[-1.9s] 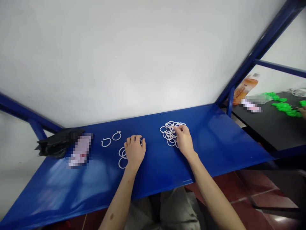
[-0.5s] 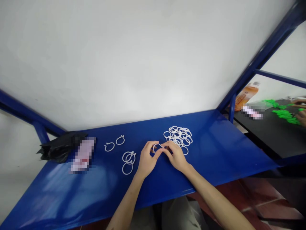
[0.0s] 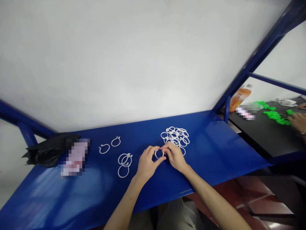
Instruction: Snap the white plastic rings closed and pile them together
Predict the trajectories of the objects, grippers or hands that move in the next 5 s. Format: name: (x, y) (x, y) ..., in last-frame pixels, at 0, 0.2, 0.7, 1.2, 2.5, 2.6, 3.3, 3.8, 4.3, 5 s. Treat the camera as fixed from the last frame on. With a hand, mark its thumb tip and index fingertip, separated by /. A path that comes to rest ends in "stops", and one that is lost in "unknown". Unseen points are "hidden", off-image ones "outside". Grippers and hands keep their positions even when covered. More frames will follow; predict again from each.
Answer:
white plastic ring: (159, 153) (159, 152) (173, 143) hidden hidden hidden hidden hidden hidden hidden
white plastic ring: (126, 160) (126, 160) (126, 160) (126, 160) (131, 155) (140, 153) (155, 156) (154, 155) (181, 141) hidden
white plastic ring: (123, 159) (123, 159) (123, 159) (123, 159) (123, 159) (123, 159) (123, 159) (123, 159) (130, 157) (139, 155)
left hand: (164, 157)/(160, 149) (163, 155)/(160, 148) (158, 151)/(157, 143) (159, 154)/(161, 153) (135, 158)/(134, 154) (141, 157)/(141, 152) (156, 160)/(156, 151) (155, 158)/(156, 149) (144, 152)/(139, 144) (146, 155)/(140, 147)
right hand: (164, 148)/(161, 150) (163, 148)/(160, 149) (170, 139)/(168, 140) (169, 141)/(169, 142) (158, 153)/(157, 152) (157, 154)/(156, 148) (157, 156)/(158, 156) (157, 155)/(158, 154) (179, 139)/(177, 139) (185, 141)/(184, 141)

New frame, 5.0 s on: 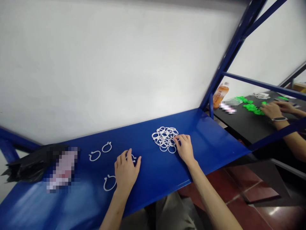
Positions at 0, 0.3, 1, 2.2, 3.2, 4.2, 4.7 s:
white plastic ring: (131, 158) (138, 160) (141, 161) (146, 160) (174, 144) hidden hidden
white plastic ring: (110, 183) (110, 183) (110, 183) (110, 183) (138, 160) (141, 150) (140, 151)
left hand: (138, 157)/(132, 150) (144, 159)/(139, 151) (143, 159)/(142, 155) (147, 163)/(143, 153) (141, 160)/(139, 155) (144, 155)/(143, 146) (144, 155)/(143, 147)
right hand: (175, 139)/(174, 139) (154, 151)/(152, 150) (145, 163)/(142, 158) (149, 157)/(146, 159) (171, 141)/(170, 141) (144, 150)/(143, 148) (145, 151)/(144, 153)

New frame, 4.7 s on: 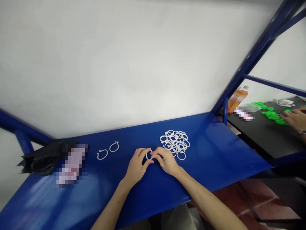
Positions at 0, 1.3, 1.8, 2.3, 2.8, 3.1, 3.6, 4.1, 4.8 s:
white plastic ring: (150, 155) (137, 171) (179, 141) hidden hidden hidden hidden hidden hidden
white plastic ring: (114, 147) (114, 147) (114, 147) (114, 147) (146, 153) (149, 151) (147, 157) (151, 157) (176, 140)
left hand: (151, 158)/(151, 150) (146, 157)/(149, 149) (131, 147)/(126, 143) (130, 147)/(124, 143) (148, 157)/(149, 156) (143, 160)/(149, 144) (149, 160)/(151, 150) (151, 161)/(149, 148) (123, 148)/(111, 144)
right hand: (153, 154)/(152, 157) (142, 164)/(139, 171) (176, 137)/(175, 137) (185, 137)/(183, 138) (151, 153)/(147, 151) (156, 152)/(152, 151) (153, 157)/(150, 156) (153, 156)/(150, 155) (174, 137)/(172, 136)

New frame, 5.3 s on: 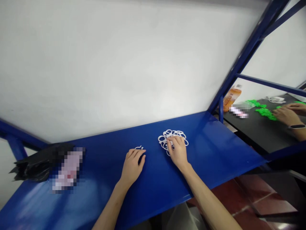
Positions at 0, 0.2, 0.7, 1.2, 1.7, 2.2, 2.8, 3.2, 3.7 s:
white plastic ring: (139, 151) (142, 154) (148, 159) (149, 160) (177, 141) hidden hidden hidden hidden
left hand: (143, 155)/(145, 151) (144, 155)/(145, 149) (151, 163)/(149, 154) (152, 164)/(151, 154) (144, 156)/(141, 147) stops
right hand: (168, 141)/(165, 140) (155, 152)/(152, 152) (151, 157)/(148, 153) (152, 156)/(151, 159) (173, 138)/(173, 140) (168, 141)/(172, 131) (165, 144)/(169, 133) (171, 141)/(170, 136) (167, 146)/(166, 144)

